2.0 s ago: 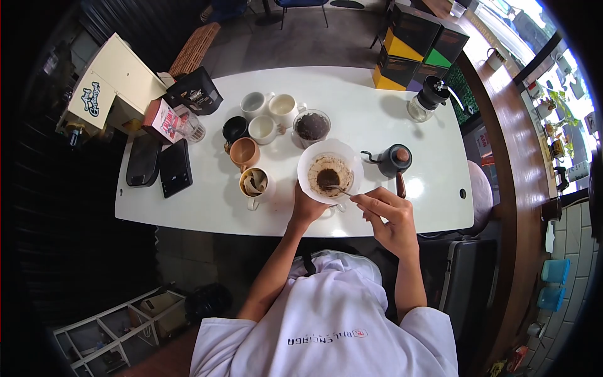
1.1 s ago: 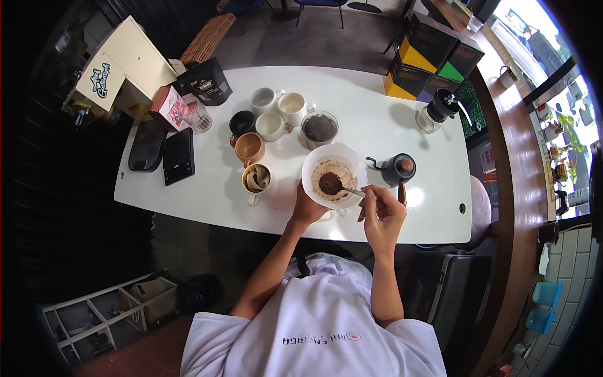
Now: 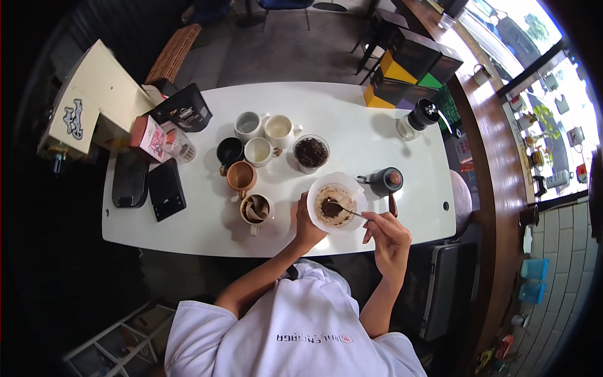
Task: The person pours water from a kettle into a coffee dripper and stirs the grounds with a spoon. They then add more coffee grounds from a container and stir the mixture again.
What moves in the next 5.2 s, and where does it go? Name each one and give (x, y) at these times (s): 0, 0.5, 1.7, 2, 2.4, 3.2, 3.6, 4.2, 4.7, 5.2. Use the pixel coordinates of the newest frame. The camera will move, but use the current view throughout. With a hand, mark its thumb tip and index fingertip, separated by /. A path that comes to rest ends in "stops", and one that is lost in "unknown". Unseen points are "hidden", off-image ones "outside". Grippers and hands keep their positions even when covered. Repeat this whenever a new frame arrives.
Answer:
metal spoon: (349, 211) (350, 217) (349, 214) (350, 217) (352, 213) (338, 220) (344, 216) (345, 216) (347, 220) (349, 215)
right hand: (369, 224)/(364, 212) (368, 234)/(364, 220) (364, 219)/(360, 214) (367, 218)/(359, 219) (371, 223)/(366, 219) (346, 244)/(343, 227) (355, 235)/(355, 222) (353, 231)/(354, 222) (363, 225)/(358, 222) (363, 234)/(362, 221)

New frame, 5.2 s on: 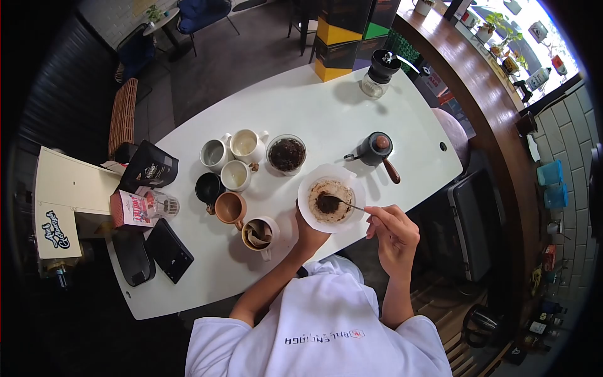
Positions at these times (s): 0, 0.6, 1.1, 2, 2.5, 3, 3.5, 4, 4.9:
metal spoon: (351, 205) (339, 215) (338, 217) (345, 210) (344, 212) (347, 206) (342, 209) (338, 209) (337, 220)
right hand: (373, 219)/(367, 207) (355, 230)/(352, 218) (346, 232)/(348, 221) (364, 226)/(359, 215) (363, 223)/(359, 214) (360, 214)/(358, 207) (352, 213)/(356, 210) (347, 217)/(352, 213) (347, 229)/(351, 224)

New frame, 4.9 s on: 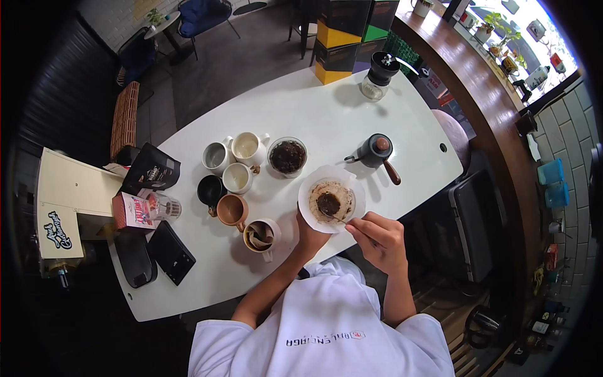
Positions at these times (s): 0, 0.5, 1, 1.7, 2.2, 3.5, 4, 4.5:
metal spoon: (337, 221) (339, 220) (340, 207) (342, 198) (342, 198) (350, 204) (354, 201) (358, 199)
right hand: (347, 229)/(351, 224) (355, 218)/(357, 216) (355, 203)/(355, 203) (362, 192)/(357, 193) (353, 201)/(356, 197) (367, 198)/(365, 202) (375, 201)/(371, 197) (377, 206)/(375, 199)

